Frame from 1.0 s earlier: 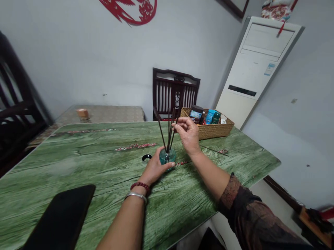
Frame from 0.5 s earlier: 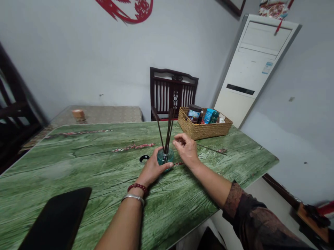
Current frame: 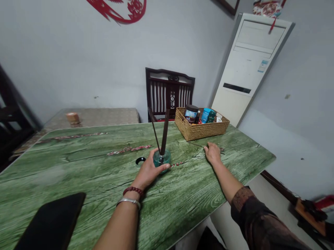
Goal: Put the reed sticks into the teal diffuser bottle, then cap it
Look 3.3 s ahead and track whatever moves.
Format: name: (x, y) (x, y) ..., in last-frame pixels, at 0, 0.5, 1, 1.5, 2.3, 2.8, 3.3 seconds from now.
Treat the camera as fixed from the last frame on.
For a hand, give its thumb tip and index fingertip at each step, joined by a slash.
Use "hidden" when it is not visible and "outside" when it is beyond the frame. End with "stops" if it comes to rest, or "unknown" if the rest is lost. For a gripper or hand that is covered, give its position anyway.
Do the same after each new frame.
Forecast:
teal glass diffuser bottle: (162, 160) (162, 160) (162, 161) (162, 161) (158, 162) (155, 148) (155, 141)
dark reed stick: (203, 147) (202, 150) (201, 128) (174, 128) hidden hidden hidden
left hand: (169, 165)/(160, 150) (169, 165)/(161, 150) (169, 164)/(161, 150) (169, 165)/(161, 150) (165, 163)/(155, 152) (158, 148)/(148, 142) unknown
right hand: (206, 147)/(208, 143) (205, 152)/(205, 152) (200, 130)/(201, 131) (172, 128)/(175, 131) (179, 152)/(178, 152) (179, 153)/(177, 154) (178, 153)/(178, 150)

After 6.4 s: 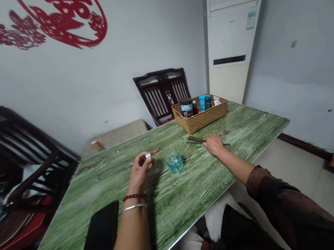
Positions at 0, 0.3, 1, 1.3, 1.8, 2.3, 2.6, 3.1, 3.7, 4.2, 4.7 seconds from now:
teal glass diffuser bottle: (175, 162) (175, 162) (176, 160) (176, 160) (176, 160) (174, 160) (168, 159) (166, 158) (165, 163) stops
ring-shaped bottle cap: (148, 156) (154, 149) (171, 155) (172, 155) (172, 154) (170, 155) (164, 154) stops
left hand: (152, 157)/(148, 153) (155, 151)/(151, 147) (174, 160)/(169, 153) (174, 159)/(164, 148) (172, 158)/(165, 145) (173, 159)/(164, 146) (168, 157)/(159, 148) (166, 154)/(156, 147) (148, 166)/(143, 169) (149, 173)/(146, 182) (158, 172)/(149, 182)
right hand: (204, 143)/(206, 139) (185, 164)/(180, 150) (175, 171)/(171, 155) (175, 171)/(171, 155) (174, 172)/(171, 155) (171, 172)/(169, 155) (165, 170)/(165, 153) (163, 167)/(163, 153) (173, 152)/(174, 147) (181, 150)/(190, 156) (177, 157)/(186, 161)

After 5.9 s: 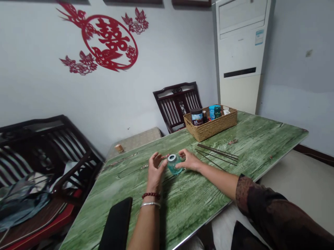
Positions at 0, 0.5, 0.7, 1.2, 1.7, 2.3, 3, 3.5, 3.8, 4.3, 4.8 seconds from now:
ring-shaped bottle cap: (172, 158) (172, 158) (172, 159) (172, 158) (172, 158) (172, 157) (167, 156) (155, 171) (157, 175) stops
dark reed stick: (213, 162) (213, 162) (213, 162) (213, 162) (213, 162) (213, 162) (213, 162) (213, 162) (213, 162) (208, 163) (204, 163)
left hand: (167, 160)/(159, 154) (175, 161)/(171, 151) (177, 161)/(167, 151) (160, 158)/(162, 151) (158, 158)/(160, 151) (169, 160)/(162, 150) (170, 159)/(160, 153) (159, 172)/(153, 166) (160, 175)/(156, 171) (178, 163)/(167, 153) (183, 167)/(176, 155)
right hand: (175, 168)/(179, 155) (174, 171)/(175, 156) (174, 173)/(174, 156) (173, 173)/(174, 157) (173, 173)/(174, 157) (173, 173)/(174, 157) (173, 174)/(174, 158) (173, 174)/(174, 158) (173, 174)/(174, 158) (187, 162)/(187, 156) (214, 161)/(214, 162)

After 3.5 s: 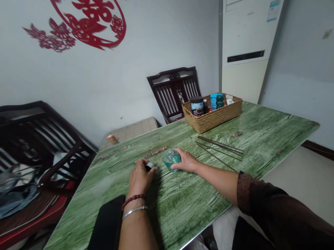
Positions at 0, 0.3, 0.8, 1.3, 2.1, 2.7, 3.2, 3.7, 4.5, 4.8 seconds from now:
ring-shaped bottle cap: (149, 167) (152, 171) (151, 173) stops
dark reed stick: (217, 158) (217, 158) (212, 159) (207, 159) (153, 144) (137, 163) stops
dark reed stick: hidden hidden hidden hidden hidden (209, 147) (210, 147) (179, 121) (172, 131) (172, 131)
left hand: (154, 167)/(148, 160) (156, 170)/(151, 165) (176, 158)/(164, 146) (182, 162)/(173, 149) stops
right hand: (170, 169)/(172, 151) (171, 169)/(172, 151) (186, 156)/(186, 150) (215, 155)/(216, 156) (172, 132)/(173, 130) (203, 140)/(202, 140) (214, 146)/(214, 148) (176, 124)/(180, 122) (199, 131)/(198, 132) unknown

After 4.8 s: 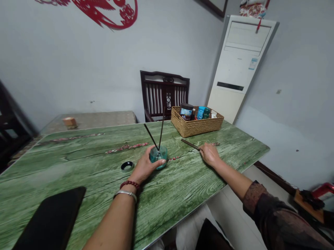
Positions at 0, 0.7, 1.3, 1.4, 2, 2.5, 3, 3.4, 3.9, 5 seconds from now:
dark reed stick: hidden (196, 154) (190, 118) (183, 113) (161, 130) (164, 128) stops
dark reed stick: hidden hidden hidden hidden hidden (196, 147) (198, 149) (195, 152) (190, 122) (154, 133)

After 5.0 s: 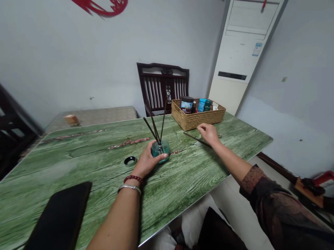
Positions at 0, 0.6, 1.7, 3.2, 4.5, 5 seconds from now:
teal glass diffuser bottle: (161, 151) (161, 151) hidden (160, 152) (160, 152) (153, 138)
dark reed stick: (198, 140) (200, 143) (171, 109) (155, 125) hidden hidden
dark reed stick: (199, 140) (199, 140) hidden (198, 144) (154, 116) (154, 116)
right hand: (198, 129)/(196, 130) (204, 146)/(202, 145) (168, 114)/(170, 112) (204, 142)/(203, 143) (171, 139)/(170, 134) (174, 145)/(172, 142)

